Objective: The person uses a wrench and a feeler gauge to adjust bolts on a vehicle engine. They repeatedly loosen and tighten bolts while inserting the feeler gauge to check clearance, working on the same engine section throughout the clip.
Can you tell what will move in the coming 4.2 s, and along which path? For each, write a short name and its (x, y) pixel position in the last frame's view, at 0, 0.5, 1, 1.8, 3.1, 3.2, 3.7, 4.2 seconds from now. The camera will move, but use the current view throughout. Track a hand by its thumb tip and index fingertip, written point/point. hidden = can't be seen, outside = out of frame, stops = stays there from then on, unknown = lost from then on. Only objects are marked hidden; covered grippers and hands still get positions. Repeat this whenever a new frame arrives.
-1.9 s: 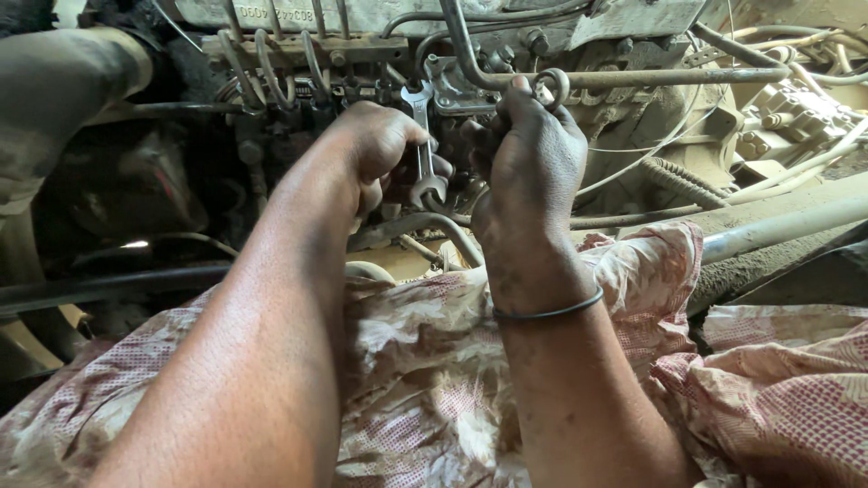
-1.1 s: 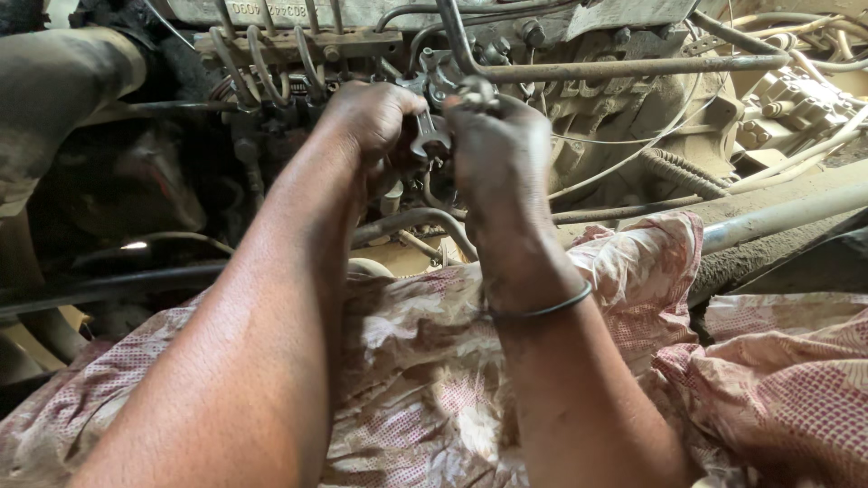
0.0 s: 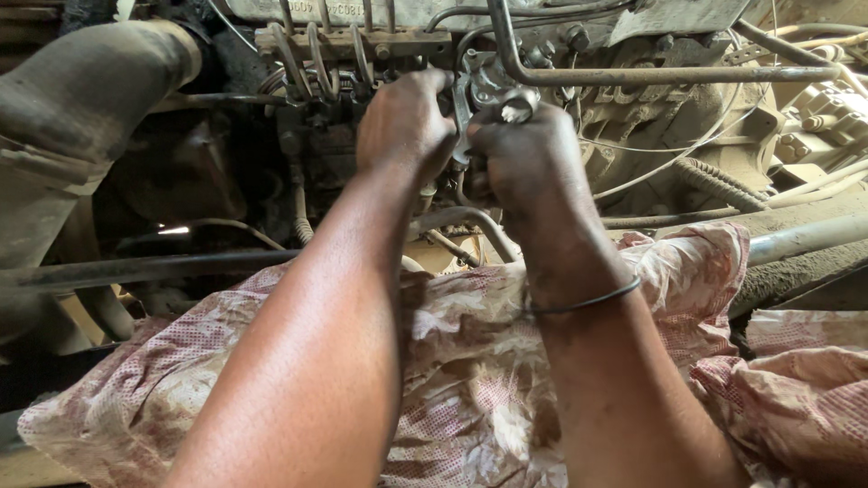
silver open-ended wrench: (461, 108) (465, 118) (456, 128) (443, 141) (485, 125) (488, 128) (498, 120) (506, 110)
long offset ring spanner: (513, 123) (515, 128) (479, 151) (469, 161) (543, 161) (538, 168) (553, 156) (559, 155)
left hand: (446, 115)/(447, 96) (441, 118)/(447, 73) (461, 134)/(449, 145) (448, 111)/(436, 115) (480, 102)/(474, 119) (480, 103)/(478, 118) (483, 99)/(460, 111) (476, 84)/(444, 125)
right hand: (478, 124)/(478, 127) (476, 126)/(481, 121) (441, 154)/(442, 139) (442, 163)/(443, 168) (518, 140)/(498, 142) (522, 140)/(504, 137) (544, 121)/(526, 121) (553, 107)/(542, 109)

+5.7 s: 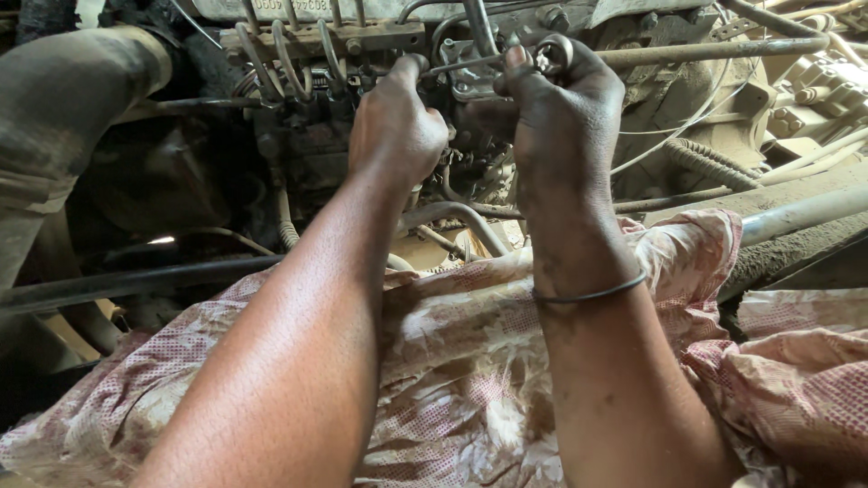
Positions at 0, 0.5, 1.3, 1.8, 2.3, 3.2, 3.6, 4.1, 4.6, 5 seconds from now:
silver open-ended wrench: (465, 64) (466, 68) (469, 104) (421, 133) (440, 133) (456, 147) (462, 147) (447, 140) (447, 144) (442, 138)
long offset ring spanner: (532, 115) (534, 119) (527, 143) (442, 168) (454, 185) (534, 126) (532, 127) (519, 136) stops
left hand: (421, 117)/(411, 62) (425, 121)/(413, 71) (421, 106)/(433, 125) (427, 106)/(420, 123) (436, 108)/(441, 119) (461, 141)/(455, 146) (469, 140)/(463, 147) (448, 132)/(439, 150) (451, 134)/(443, 148) (441, 130)/(449, 142)
right hand: (519, 43)/(517, 50) (517, 44)/(507, 59) (522, 94)/(521, 101) (434, 189)/(436, 136) (419, 185)/(441, 185) (520, 102)/(517, 83) (521, 99)/(525, 79) (515, 100)/(508, 81) stops

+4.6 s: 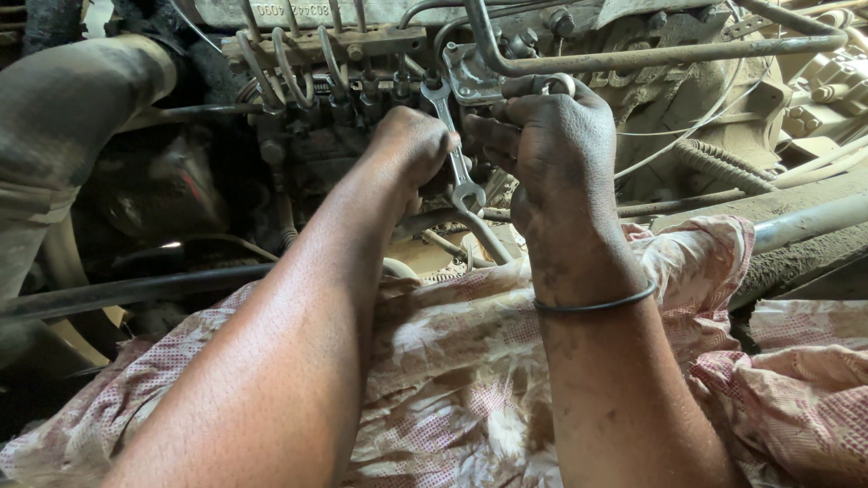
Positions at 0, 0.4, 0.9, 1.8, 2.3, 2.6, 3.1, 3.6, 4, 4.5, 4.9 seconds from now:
long offset ring spanner: (523, 140) (523, 140) (520, 141) (528, 138) (532, 138) (529, 136) (530, 139) (533, 141) (545, 136) (577, 106) (664, 157)
left hand: (456, 135)/(447, 149) (445, 131)/(453, 143) (443, 134)/(457, 144) (439, 112)/(456, 115) (439, 123)/(455, 128) (442, 127)/(462, 133) (441, 115)/(455, 124) (438, 121)/(450, 119) (439, 116)/(456, 118) (424, 110)/(447, 115) (431, 110)/(451, 120)
right hand: (516, 104)/(509, 86) (517, 103)/(514, 84) (516, 103)/(515, 81) (522, 102)/(522, 80) (529, 96)/(532, 76) (526, 95)/(529, 74) (529, 93)/(527, 77) (542, 68)/(541, 79) (592, 52)/(585, 69) (722, 1)/(645, 43) outside/(706, 126)

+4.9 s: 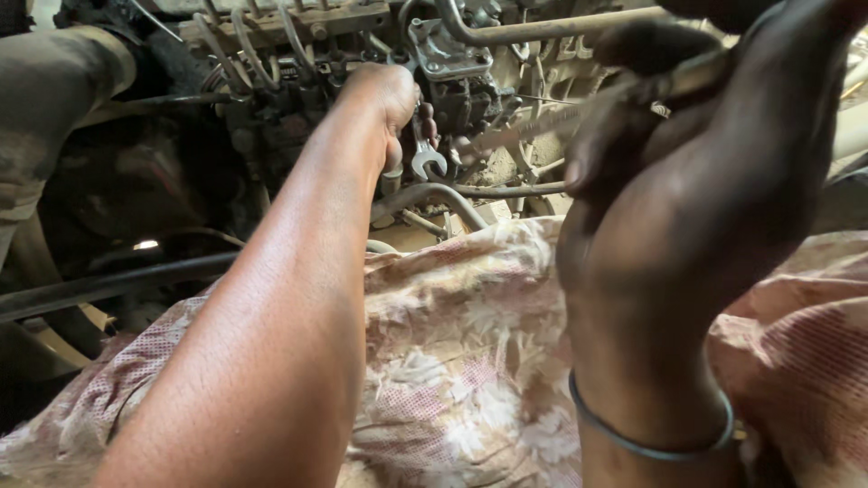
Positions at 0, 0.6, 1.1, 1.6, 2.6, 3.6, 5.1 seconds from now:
silver open-ended wrench: (419, 127) (425, 149) (386, 110) (373, 120) (376, 110) (364, 91) (355, 93)
long offset ring spanner: (597, 104) (556, 233) (538, 249) (531, 246) (396, 148) (384, 142) (377, 151)
left hand: (392, 89)/(413, 99) (420, 120)/(437, 131) (401, 113)/(396, 116) (389, 83)/(395, 95) (384, 84)/(390, 93) (345, 121)/(363, 125) (336, 111)/(341, 128)
right hand: (792, 90)/(639, 69) (631, 273)/(602, 282) (532, 256)/(527, 257) (526, 267)/(520, 270) (368, 158)/(379, 146) (353, 129)/(370, 128) (344, 145)/(351, 125)

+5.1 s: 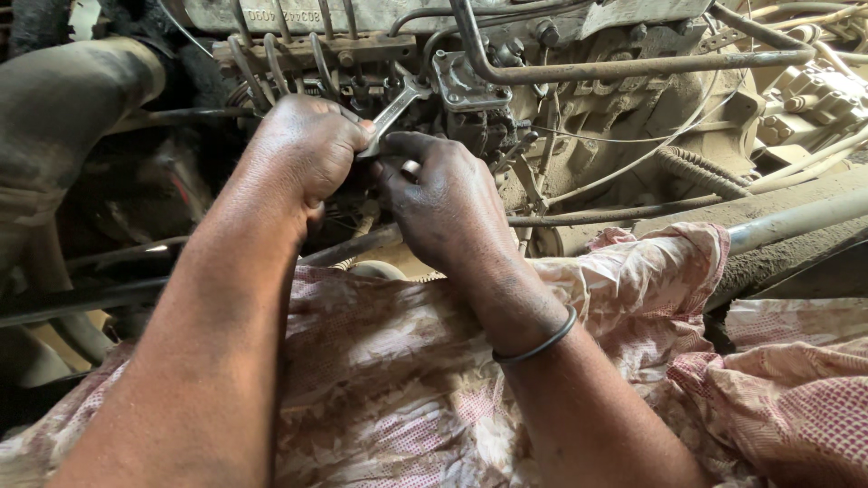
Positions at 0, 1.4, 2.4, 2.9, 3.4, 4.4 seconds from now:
long offset ring spanner: (408, 174) (411, 174) (486, 242) (477, 206) (380, 265) (351, 233)
left hand: (369, 131)/(371, 148) (370, 127)/(373, 145) (375, 138)/(376, 146) (368, 123)/(384, 136) (376, 134)/(386, 145) (386, 109)/(388, 131)
right hand: (378, 167)/(383, 146) (374, 166)/(384, 139) (659, 244)/(611, 229) (594, 222)/(553, 209) (394, 356)/(398, 349) (246, 368)/(295, 380)

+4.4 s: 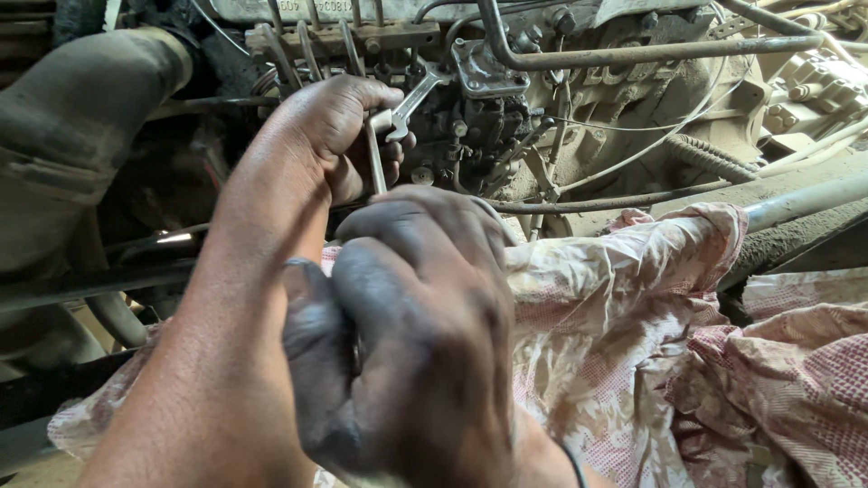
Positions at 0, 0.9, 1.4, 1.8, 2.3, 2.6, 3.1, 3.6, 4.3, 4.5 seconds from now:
long offset ring spanner: (380, 197) (379, 214) (374, 232) (369, 228) (374, 238) (364, 239) (363, 235) (354, 230) (341, 218) (333, 219)
left hand: (400, 98)/(402, 118) (384, 107)/(395, 128) (398, 78)/(398, 100) (391, 75)/(413, 99) (390, 102)/(405, 121) (397, 104)/(413, 124) (399, 102)/(414, 122) (407, 96)/(421, 119) (382, 87)/(398, 112) (378, 90)/(394, 116)
right hand: (290, 315)/(331, 330) (228, 337)/(314, 356) (237, 409)/(311, 375) (229, 424)/(318, 391) (224, 411)/(333, 393) (205, 412)/(312, 391) (190, 397)/(301, 389) (182, 385)/(275, 379) (138, 360)/(230, 361) (136, 354)/(218, 350)

